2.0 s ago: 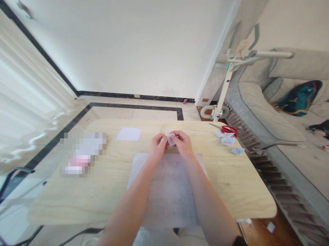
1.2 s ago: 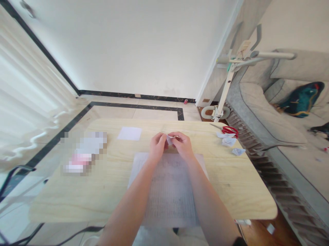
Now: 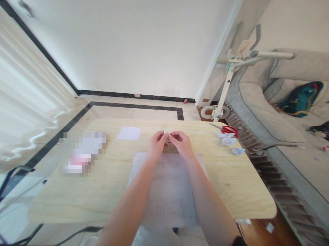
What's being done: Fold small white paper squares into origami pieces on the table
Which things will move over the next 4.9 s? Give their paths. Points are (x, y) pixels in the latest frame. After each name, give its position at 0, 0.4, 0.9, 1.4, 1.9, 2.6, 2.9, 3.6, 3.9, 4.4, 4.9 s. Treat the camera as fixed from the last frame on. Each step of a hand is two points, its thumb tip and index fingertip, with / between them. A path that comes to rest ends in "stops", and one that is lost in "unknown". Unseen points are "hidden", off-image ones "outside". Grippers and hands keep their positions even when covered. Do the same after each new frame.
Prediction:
left hand: (168, 133)/(169, 136) (170, 136)/(169, 128) (175, 138)/(172, 135) (174, 136)/(174, 141) (177, 139)/(175, 139) (175, 138)/(175, 141) (175, 139)/(175, 142) (175, 139)/(175, 142) (174, 138)/(176, 142) stops
right hand: (170, 137)/(171, 136) (173, 135)/(171, 134) (175, 134)/(173, 134) (174, 135)/(172, 136) (175, 134)/(174, 137) (175, 135)/(174, 136) (175, 135)/(174, 137) (175, 134)/(174, 136) stops

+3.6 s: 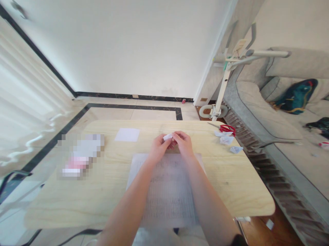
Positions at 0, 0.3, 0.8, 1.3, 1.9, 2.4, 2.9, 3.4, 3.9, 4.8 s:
left hand: (173, 139)/(173, 142) (172, 138)/(174, 142) (173, 138)/(174, 141) (173, 139)/(175, 143) (170, 137)/(172, 143) (169, 138)/(170, 144) (168, 137)/(168, 144) stops
right hand: (173, 134)/(173, 136) (175, 133)/(174, 137) (175, 133)/(174, 137) (175, 133)/(175, 136) (173, 135)/(175, 141) (173, 135)/(173, 138) (171, 136)/(173, 143) (170, 135)/(171, 141) stops

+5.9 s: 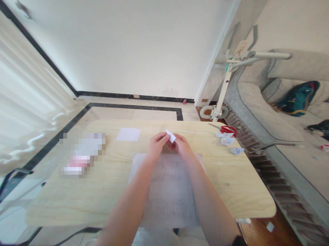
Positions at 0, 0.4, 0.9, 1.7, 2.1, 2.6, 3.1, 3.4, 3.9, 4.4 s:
left hand: (169, 135)/(171, 140) (170, 135)/(172, 139) (169, 135)/(173, 134) (169, 136)/(170, 135) (170, 137)/(171, 133) (170, 136)/(169, 136) (169, 136)/(170, 137) (169, 135)/(169, 137) stops
right hand: (171, 136)/(169, 140) (173, 134)/(170, 141) (171, 135)/(172, 137) (170, 136)/(170, 137) (171, 135)/(170, 135) (172, 136)/(175, 136) (173, 136)/(175, 137) (172, 136)/(173, 137) (169, 139)/(170, 137) (168, 141)/(169, 139)

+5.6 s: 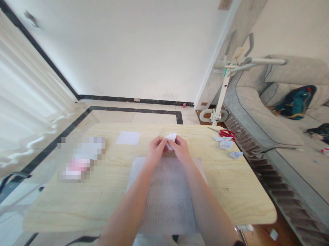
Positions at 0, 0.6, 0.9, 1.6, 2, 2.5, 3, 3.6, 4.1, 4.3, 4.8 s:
folded white origami paper: (171, 140) (171, 141) (170, 139) (171, 141) (172, 144) (171, 145) (170, 146) (168, 146) (171, 141) stops
right hand: (169, 141)/(168, 140) (170, 139)/(170, 141) (169, 141)/(168, 139) (170, 140)/(170, 140) (171, 139)/(170, 140) (170, 140)/(169, 139) (171, 139)/(171, 141) (171, 139)/(169, 140) (174, 137)/(174, 136) (171, 139)/(172, 138) (169, 143)/(170, 140)

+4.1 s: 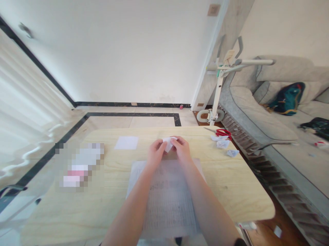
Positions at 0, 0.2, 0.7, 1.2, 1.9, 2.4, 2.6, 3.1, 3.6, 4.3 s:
right hand: (172, 139)/(171, 139) (169, 142)/(170, 140) (167, 145)/(168, 143) (166, 145)/(166, 143) (168, 144)/(165, 142) (168, 144)/(167, 144) (169, 143)/(168, 142) stops

